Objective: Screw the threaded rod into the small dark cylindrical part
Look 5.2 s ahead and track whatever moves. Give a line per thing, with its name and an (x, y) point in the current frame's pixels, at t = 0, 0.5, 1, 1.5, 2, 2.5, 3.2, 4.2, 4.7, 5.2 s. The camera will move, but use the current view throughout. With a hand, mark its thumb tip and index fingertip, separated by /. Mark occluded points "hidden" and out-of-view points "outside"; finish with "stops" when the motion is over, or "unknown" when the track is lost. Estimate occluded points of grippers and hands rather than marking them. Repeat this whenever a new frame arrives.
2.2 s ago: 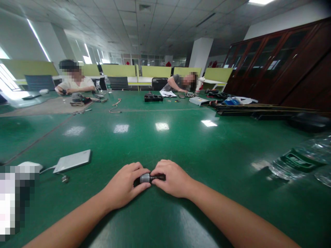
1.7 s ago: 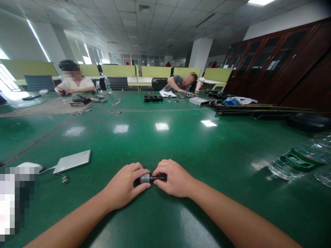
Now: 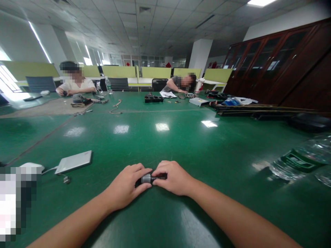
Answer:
small dark cylindrical part: (161, 176) (161, 176) (161, 177) (162, 178) (164, 178) (173, 169) (167, 172) (164, 174) (162, 175) (161, 177)
right hand: (155, 182)/(151, 178) (154, 181)/(151, 178) (156, 182)/(153, 179) (160, 182)/(155, 180) (159, 183)/(157, 179) (170, 174)/(168, 173) (160, 179)/(156, 174) (155, 183)/(159, 176) (156, 180)/(153, 175) (154, 181)/(150, 178)

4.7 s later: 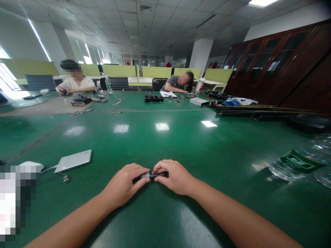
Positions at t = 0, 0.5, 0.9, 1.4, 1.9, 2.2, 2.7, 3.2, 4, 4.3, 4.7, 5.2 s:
small dark cylindrical part: (162, 174) (161, 177) (162, 177) (163, 176) (165, 176) (166, 176) (173, 170) (166, 172) (161, 176) (161, 176) (163, 176) (167, 175)
right hand: (156, 180)/(154, 174) (154, 181)/(150, 177) (155, 181)/(152, 179) (157, 182)/(153, 179) (160, 181)/(156, 179) (160, 181)/(158, 178) (169, 177)/(168, 174) (159, 180)/(156, 176) (153, 181)/(150, 178) (154, 181)/(152, 178) (156, 181)/(154, 178) (161, 180)/(159, 178)

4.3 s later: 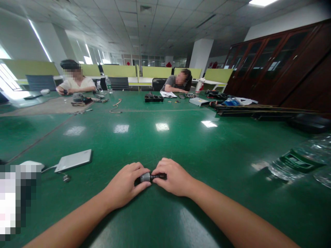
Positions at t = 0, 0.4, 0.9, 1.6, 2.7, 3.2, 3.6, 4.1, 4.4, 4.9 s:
small dark cylindrical part: (160, 176) (162, 176) (166, 174) (170, 170) (159, 176) (161, 176) (163, 176) (167, 174) (173, 169) (162, 176)
right hand: (154, 180)/(151, 177) (155, 181)/(153, 178) (161, 179)/(159, 178) (165, 176)/(163, 175) (153, 181)/(150, 178) (155, 181)/(152, 178) (157, 181)/(155, 180) (161, 179)/(160, 178) (169, 174)/(167, 173) (157, 182)/(154, 178)

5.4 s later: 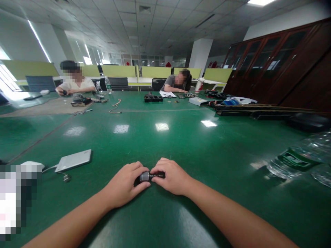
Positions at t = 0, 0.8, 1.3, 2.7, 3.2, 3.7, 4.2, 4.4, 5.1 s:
small dark cylindrical part: (159, 174) (160, 175) (162, 175) (159, 175) (158, 176) (159, 177) (161, 177) (162, 177) (166, 174)
right hand: (152, 180)/(149, 176) (153, 180)/(150, 177) (156, 180)/(153, 177) (152, 181)/(148, 178) (152, 182)/(149, 178) (153, 182)/(151, 178) (155, 182)/(152, 179) (156, 182)/(154, 180) (160, 179)/(158, 178)

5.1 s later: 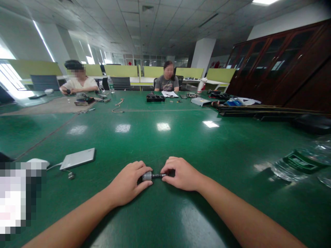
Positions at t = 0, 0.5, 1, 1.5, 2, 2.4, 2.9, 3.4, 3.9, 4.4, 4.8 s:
small dark cylindrical part: (169, 174) (173, 171) (161, 175) (160, 175) (162, 176) (164, 176) (166, 175) (176, 168) (172, 171) (162, 176) (162, 176)
right hand: (163, 178)/(161, 177) (170, 177)/(167, 175) (154, 180)/(153, 178) (154, 180)/(152, 178) (155, 180)/(153, 178) (158, 181)/(156, 178) (160, 179)/(158, 177) (173, 175)/(170, 172) (167, 178)/(164, 175) (156, 181)/(152, 177) (157, 179)/(152, 176)

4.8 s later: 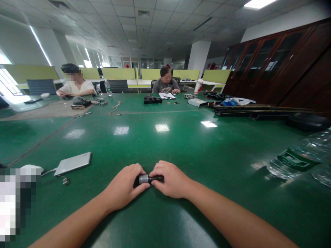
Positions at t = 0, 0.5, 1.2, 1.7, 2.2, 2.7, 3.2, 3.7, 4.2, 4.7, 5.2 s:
small dark cylindrical part: (158, 178) (159, 177) (161, 178) (172, 170) (158, 176) (159, 176) (159, 177) (159, 178) (160, 178) (161, 177) (164, 177)
right hand: (153, 182)/(148, 179) (154, 183)/(150, 180) (156, 183)/(155, 181) (169, 176)/(168, 175) (153, 183)/(149, 178) (154, 182)/(149, 176) (153, 181)/(150, 179) (153, 183)/(151, 180) (154, 183)/(152, 181) (154, 182)/(153, 181) (158, 181)/(156, 180)

